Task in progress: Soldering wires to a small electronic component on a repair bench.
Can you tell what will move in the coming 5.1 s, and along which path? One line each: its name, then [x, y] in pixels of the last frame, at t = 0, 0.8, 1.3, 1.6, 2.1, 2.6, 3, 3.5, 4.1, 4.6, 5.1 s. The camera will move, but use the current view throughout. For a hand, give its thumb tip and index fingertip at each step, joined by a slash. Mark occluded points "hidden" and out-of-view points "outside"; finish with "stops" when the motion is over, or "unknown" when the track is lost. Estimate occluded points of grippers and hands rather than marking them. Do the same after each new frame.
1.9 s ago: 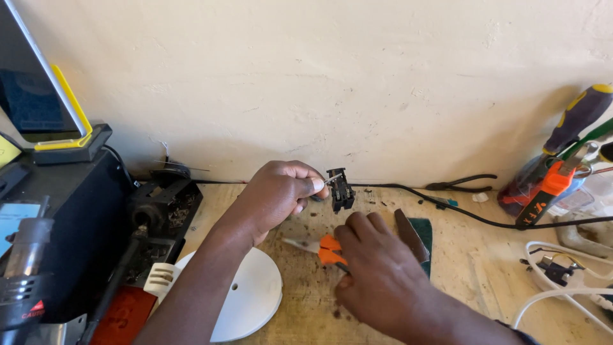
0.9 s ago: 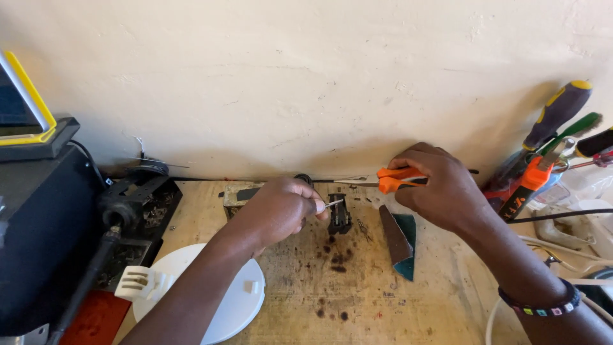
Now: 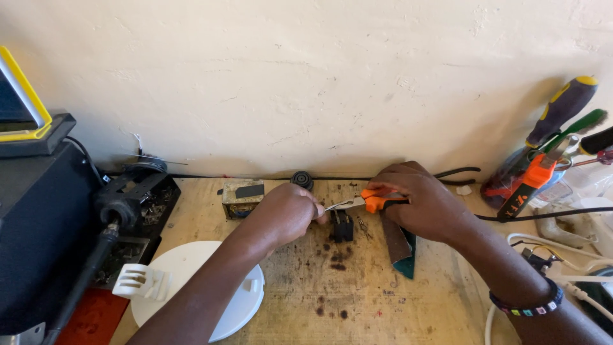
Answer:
black corded soldering iron: [100, 255] [100, 255] [100, 255] [100, 255] [100, 255] [100, 255] [100, 255] [100, 255] [45, 314] [57, 217] [372, 135]
left hand: [315, 203]/[327, 214] [318, 214]/[318, 226] [325, 208]/[321, 228] [322, 213]/[316, 233] [319, 209]/[315, 228] [321, 206]/[315, 227] [320, 209]/[321, 224] [315, 208]/[324, 192] [256, 220]/[261, 211] [303, 217]/[306, 214] [301, 222]/[299, 228]
right hand: [393, 212]/[370, 191] [402, 213]/[369, 188] [395, 210]/[369, 191] [395, 213]/[368, 190] [385, 213]/[364, 195] [383, 214]/[364, 194] [379, 200]/[358, 183] [201, 204]/[178, 201] [84, 279]/[73, 277] [36, 302]/[34, 283] [379, 86]/[378, 108]

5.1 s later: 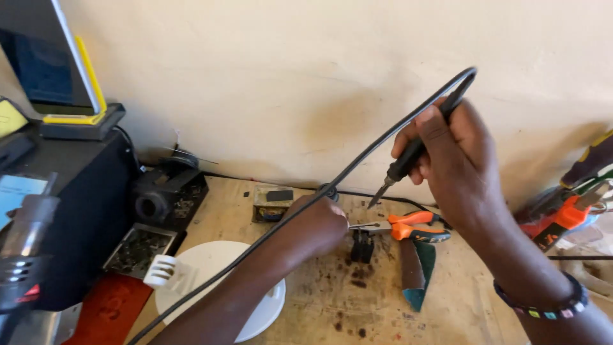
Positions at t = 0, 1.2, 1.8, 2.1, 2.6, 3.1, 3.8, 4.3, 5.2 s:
black corded soldering iron: [410, 156] [403, 173] stops
left hand: [319, 232]/[316, 238] [334, 226]/[337, 242] [334, 226]/[341, 242] [333, 228]/[336, 241] stops
right hand: [425, 110]/[421, 131] [410, 158]/[409, 150] [409, 158]/[407, 150] stops

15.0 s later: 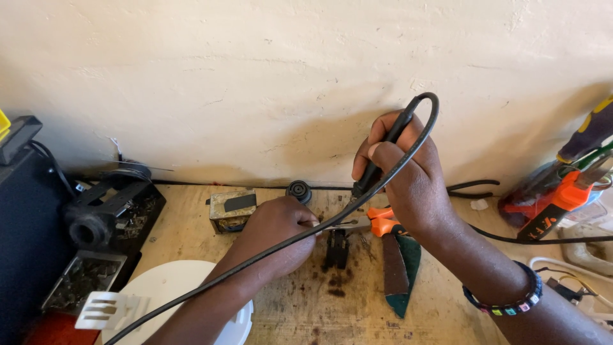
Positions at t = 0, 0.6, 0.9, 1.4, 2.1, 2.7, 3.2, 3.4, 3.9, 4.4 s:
black switch component with wires: [336, 250] [336, 250] [337, 250] [337, 250] [336, 251] [339, 242] [339, 243] [339, 244] [344, 241] [346, 205]
black corded soldering iron: [373, 171] [372, 170] [372, 170] [372, 171] [372, 169] [393, 155] [398, 155] [398, 154] [397, 157] [436, 137]
left hand: [303, 233]/[303, 250] [305, 232]/[308, 250] [304, 233]/[309, 248] [303, 234]/[308, 248] [305, 231]/[316, 245] [314, 230]/[324, 241] [318, 233]/[323, 241] [320, 235]/[325, 242] [323, 233]/[326, 241] [315, 207]/[329, 207]
right hand: [374, 150]/[371, 143] [374, 151]/[371, 144] [374, 152]/[372, 143] [374, 150]/[371, 143] [373, 149]/[370, 145] [396, 131]/[393, 120] [401, 129]/[396, 119] [402, 131]/[396, 120] [401, 132]/[396, 122] [449, 100]/[458, 85]

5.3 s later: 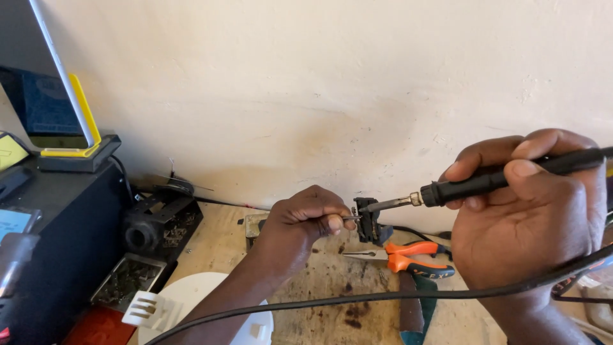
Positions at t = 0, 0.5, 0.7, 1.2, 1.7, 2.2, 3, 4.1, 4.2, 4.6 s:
black switch component with wires: [369, 221] [366, 217] [366, 218] [363, 216] [364, 215] [364, 216] [364, 214] [333, 181] stops
black corded soldering iron: [469, 187] [462, 188] [460, 189] [458, 197] [457, 194] [458, 195] [492, 183] [313, 250] stops
left hand: [343, 225]/[348, 218] [336, 218]/[344, 214] [338, 218]/[345, 215] [338, 223]/[339, 215] [336, 220]/[340, 214] [339, 218]/[344, 215] [335, 214]/[344, 209] [307, 192]/[316, 186] stops
right hand: [512, 178]/[528, 151] [505, 178]/[513, 149] [506, 178]/[508, 153] [502, 191]/[505, 159] [479, 186]/[509, 171] [485, 184]/[512, 170] [532, 178]/[568, 153] [322, 237]/[328, 236] [321, 237]/[325, 237] [318, 239]/[322, 238]

